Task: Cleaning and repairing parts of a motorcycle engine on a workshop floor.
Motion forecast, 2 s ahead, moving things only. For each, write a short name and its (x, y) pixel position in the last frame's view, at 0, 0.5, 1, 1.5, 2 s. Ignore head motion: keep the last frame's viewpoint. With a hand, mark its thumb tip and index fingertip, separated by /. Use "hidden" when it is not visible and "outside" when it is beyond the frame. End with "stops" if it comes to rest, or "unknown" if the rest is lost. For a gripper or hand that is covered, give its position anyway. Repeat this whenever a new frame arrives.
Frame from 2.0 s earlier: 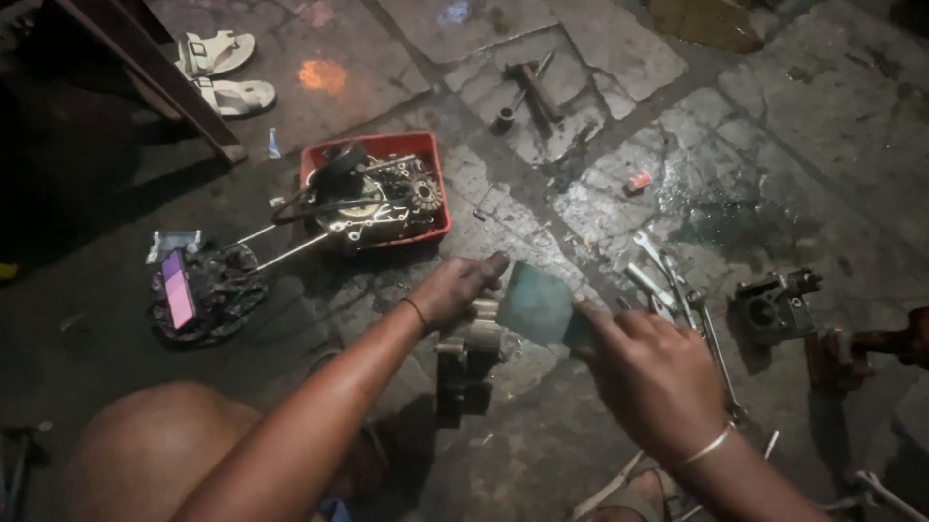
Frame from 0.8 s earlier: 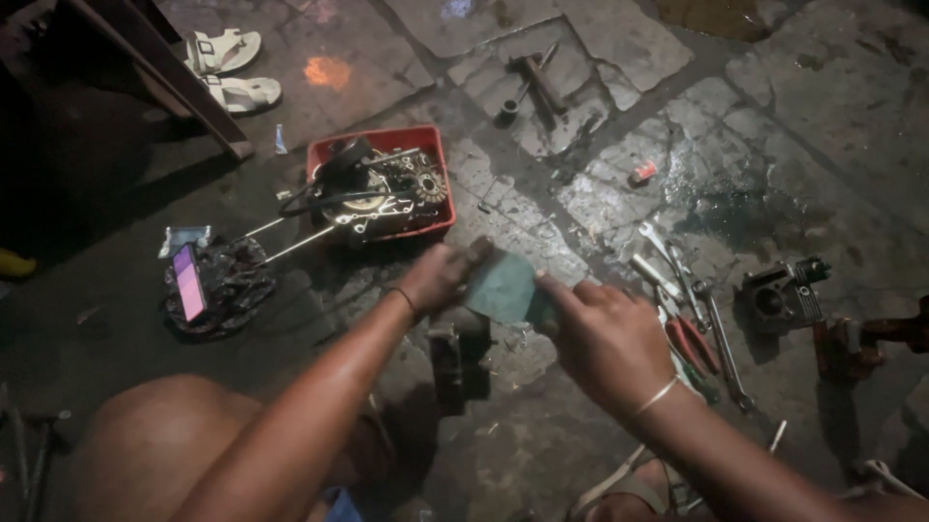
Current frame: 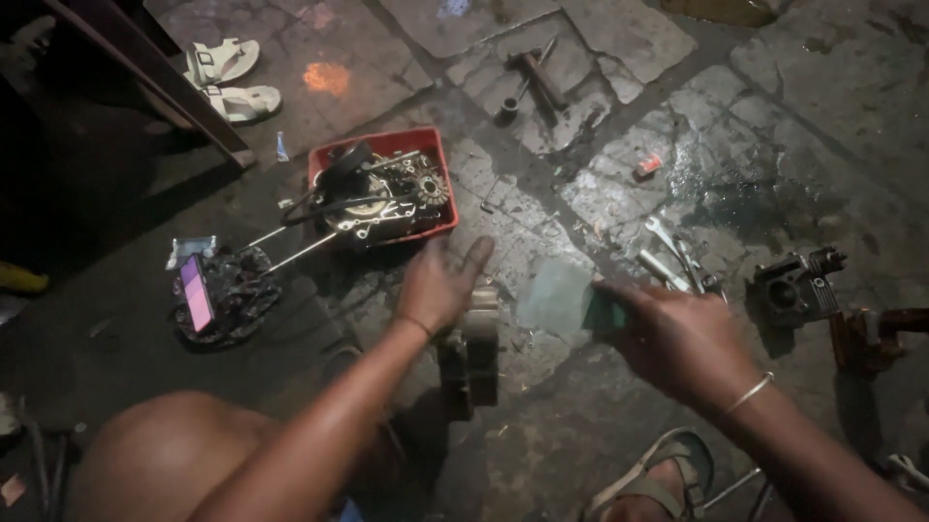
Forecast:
wide metal scraper with green handle: (573, 303) (583, 328) (571, 362) (557, 345) (590, 352)
metal engine crankcase half: (470, 348) (492, 328) (506, 330) stops
left hand: (490, 243)/(450, 234) (501, 368)/(469, 269) (529, 394)/(495, 286) (527, 379)/(499, 287) (524, 383)/(495, 290)
right hand: (607, 336)/(589, 288) (624, 362)/(608, 316) (601, 397)/(581, 349) (587, 366)/(582, 338) (613, 395)/(607, 346)

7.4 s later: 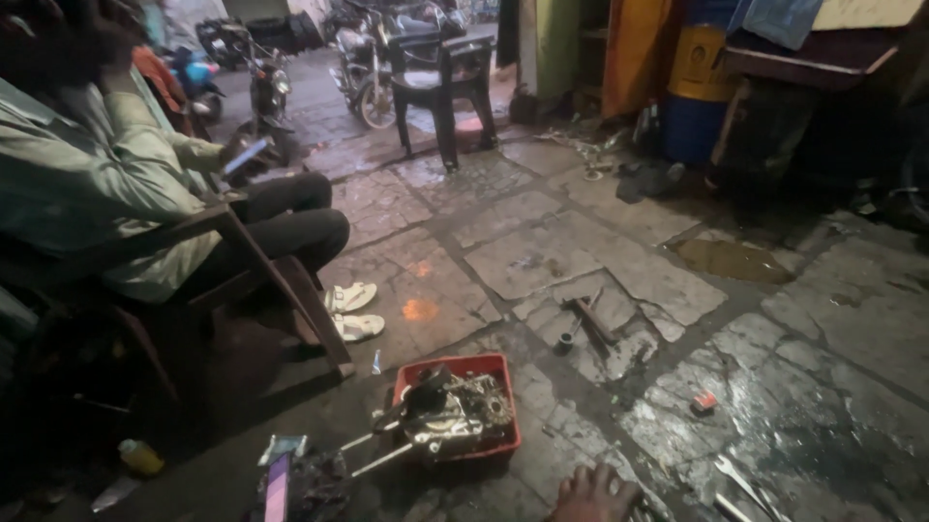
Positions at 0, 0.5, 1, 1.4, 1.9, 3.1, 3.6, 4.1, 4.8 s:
wide metal scraper with green handle: hidden outside outside outside outside outside (744, 504) outside outside
metal engine crankcase half: (639, 512) outside outside outside outside outside outside outside outside
left hand: (632, 516)/(635, 494) outside/(626, 463) outside/(623, 460) outside/(623, 464) outside/(628, 466) outside/(622, 469) outside/(595, 439) outside/(595, 438) outside/(639, 467)

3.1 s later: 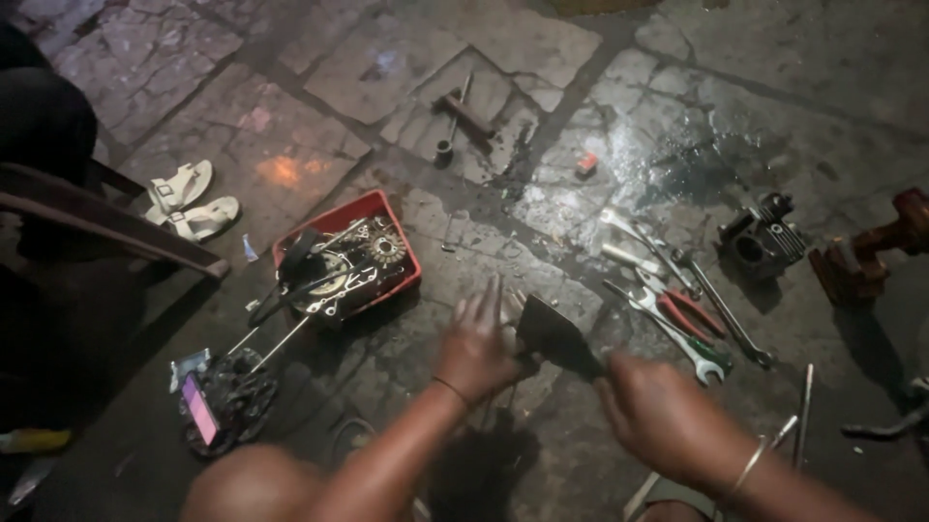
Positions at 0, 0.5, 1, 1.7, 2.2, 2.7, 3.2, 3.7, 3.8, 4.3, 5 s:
wide metal scraper with green handle: (568, 345) (588, 271) (537, 336) (581, 311) (576, 310) (568, 310) (558, 309) (571, 321) (570, 323) (571, 318) (558, 318)
metal engine crankcase half: (520, 336) (511, 318) (509, 319) (518, 337) (508, 344) (505, 344) (502, 344) (505, 351) stops
left hand: (539, 366)/(489, 273) (537, 344)/(454, 256) (538, 345)/(453, 256) (511, 385)/(499, 267) (511, 379)/(474, 267) (501, 380)/(470, 274) (508, 376)/(465, 281) (503, 375)/(477, 289) (505, 375)/(485, 301) (497, 387)/(489, 315) (500, 382)/(488, 313)
right hand: (602, 390)/(608, 381) (615, 319)/(619, 307) (600, 354)/(584, 316) (604, 354)/(591, 289) (596, 319)/(592, 282) (578, 321)/(617, 327) (570, 319)/(605, 322) (579, 333)/(623, 333) (578, 332)/(615, 335) (577, 329)/(602, 318) (565, 328)/(598, 329)

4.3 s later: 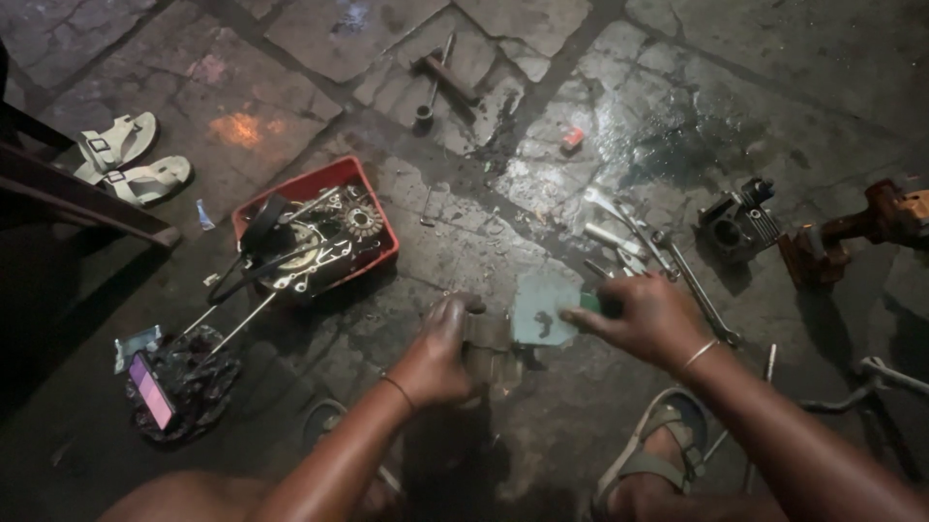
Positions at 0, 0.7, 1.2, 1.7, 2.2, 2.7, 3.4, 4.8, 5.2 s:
wide metal scraper with green handle: (562, 307) (550, 309) (563, 309) (558, 310) (552, 310) (562, 319) (527, 338) (523, 302) (519, 311)
metal engine crankcase half: (493, 342) (491, 343) (494, 344) (491, 344) (496, 344) (495, 345) (487, 367) (494, 345) (493, 347)
left hand: (484, 379)/(476, 303) (487, 375)/(475, 301) (486, 372)/(476, 301) (489, 375)/(475, 288) (484, 374)/(481, 300) (483, 368)/(476, 299) (484, 383)/(494, 309) (460, 366)/(472, 282) (459, 363)/(467, 279)
right hand: (569, 320)/(593, 307) (558, 320)/(591, 320) (574, 321)/(601, 310) (563, 322)/(608, 332) (557, 322)/(595, 332) (569, 327)/(605, 330) (551, 342)/(571, 306) (542, 307)/(572, 272) (532, 316)/(559, 283)

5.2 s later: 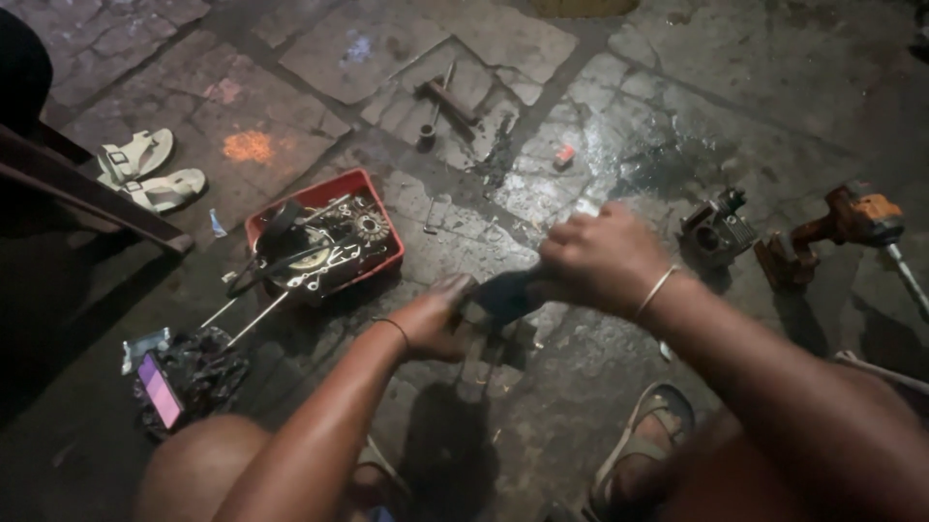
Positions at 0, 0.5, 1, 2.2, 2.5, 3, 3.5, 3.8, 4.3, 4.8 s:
wide metal scraper with green handle: (520, 291) (521, 274) (514, 286) (514, 280) (517, 272) (513, 283) (513, 286) (510, 297) (511, 307) (524, 305)
metal engine crankcase half: (495, 336) (498, 327) (495, 333) (497, 330) (497, 330) (497, 339) (496, 341) (498, 351) (494, 362) (498, 362)
left hand: (463, 351)/(470, 274) (465, 348)/(470, 272) (470, 339)/(472, 270) (467, 340)/(467, 258) (466, 340)/(475, 263) (469, 345)/(474, 265) (463, 354)/(473, 281) (477, 352)/(487, 292) (477, 375)/(484, 304) (471, 377)/(490, 293)
right hand: (532, 294)/(556, 266) (534, 282)/(563, 248) (532, 278)/(549, 253) (529, 287)/(553, 253) (532, 284)/(557, 247) (532, 285)/(550, 253) (527, 288)/(543, 254) (538, 273)/(544, 261) (530, 294)/(537, 271) (542, 295)/(555, 268)

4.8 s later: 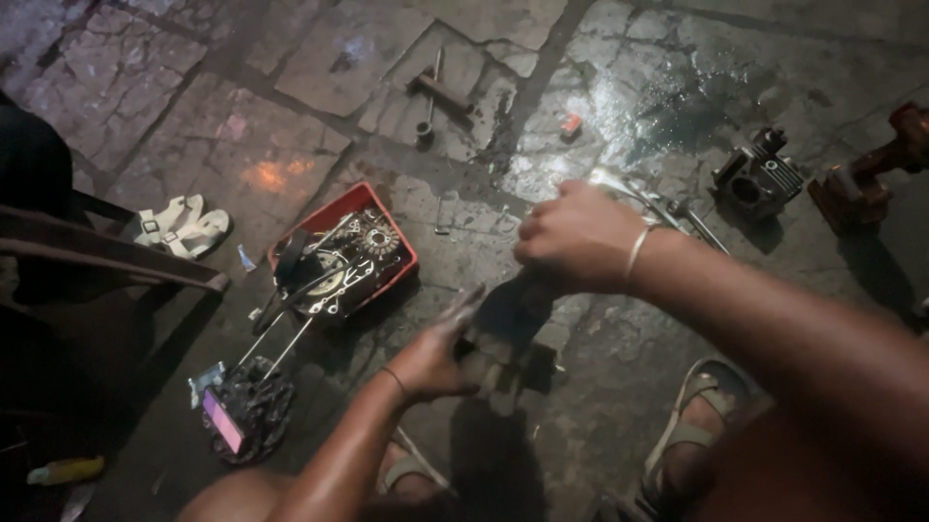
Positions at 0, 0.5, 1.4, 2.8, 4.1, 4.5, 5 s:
wide metal scraper with green handle: (520, 304) (522, 310) (511, 309) (496, 308) (503, 305) (510, 286) (506, 298)
metal engine crankcase half: (507, 364) (506, 360) (500, 359) (500, 348) (502, 344) stops
left hand: (481, 383)/(490, 293) (481, 375)/(490, 296) (475, 372)/(477, 298) (470, 372)/(468, 284) (475, 364)/(468, 277) stops
right hand: (538, 292)/(547, 261) (539, 298)/(550, 269) (535, 303)/(541, 266) (515, 306)/(526, 262) (519, 289)/(524, 260) (523, 290)/(548, 249) (517, 305)/(541, 261)

